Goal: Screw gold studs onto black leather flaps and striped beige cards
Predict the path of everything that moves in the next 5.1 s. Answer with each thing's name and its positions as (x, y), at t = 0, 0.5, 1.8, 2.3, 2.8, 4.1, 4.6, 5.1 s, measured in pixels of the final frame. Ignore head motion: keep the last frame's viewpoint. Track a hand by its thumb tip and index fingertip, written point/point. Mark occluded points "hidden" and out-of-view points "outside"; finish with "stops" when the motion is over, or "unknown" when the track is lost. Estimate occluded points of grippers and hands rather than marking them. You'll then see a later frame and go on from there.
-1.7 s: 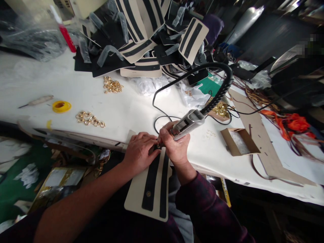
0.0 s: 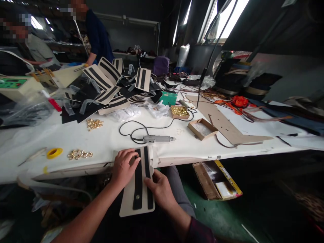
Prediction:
black leather flap with striped beige back and wrapped handle: (138, 182) (131, 175) (136, 169) (136, 172) (141, 172) (126, 156) (123, 155) (132, 160)
right hand: (145, 177)/(144, 175) (133, 205)/(128, 191) (139, 159)/(141, 158) (150, 157)/(151, 148) (151, 156)/(148, 159) (136, 172)/(138, 185) (137, 168)/(132, 182) (157, 161)/(153, 166)

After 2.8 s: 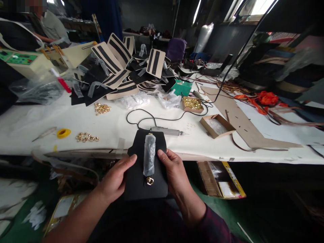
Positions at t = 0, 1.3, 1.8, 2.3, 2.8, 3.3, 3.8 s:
black leather flap with striped beige back and wrapped handle: (147, 165) (132, 146) (128, 144) (138, 151) (148, 167) stops
left hand: (138, 154)/(147, 153) (135, 160)/(137, 164) (132, 157)/(134, 155) unknown
right hand: (159, 150)/(155, 153) (142, 165)/(143, 178) (143, 161)/(137, 174) (164, 156)/(159, 160) (153, 168)/(150, 171) (158, 161)/(157, 154) (156, 160)/(155, 162)

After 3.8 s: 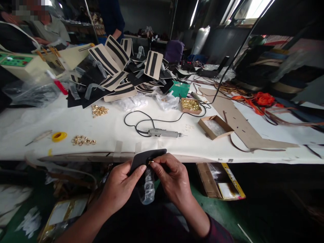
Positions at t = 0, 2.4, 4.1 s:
black leather flap with striped beige back and wrapped handle: (147, 172) (258, 134) (233, 121)
black leather flap with striped beige back and wrapped handle: (120, 92) (120, 92) (123, 83)
right hand: (153, 164)/(153, 166) (298, 134)/(289, 134) (134, 90)/(132, 91)

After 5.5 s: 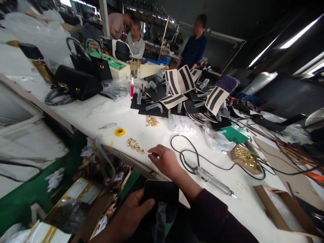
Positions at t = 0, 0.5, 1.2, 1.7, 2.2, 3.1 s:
black leather flap with striped beige back and wrapped handle: (161, 207) (149, 206) (148, 194) (171, 196) (184, 208) (198, 220)
small gold ring stud: hidden (142, 149) (166, 150) (181, 193) (192, 206) (194, 203)
left hand: (156, 199)/(162, 195) (146, 197)/(152, 196) (144, 183)/(146, 178) (168, 196)/(166, 187) (178, 214)/(185, 201) unknown
right hand: (150, 155)/(148, 153) (143, 152)/(143, 150) (165, 150)/(164, 152) (184, 197)/(182, 200) (194, 210)/(192, 211) (191, 227)/(199, 202)

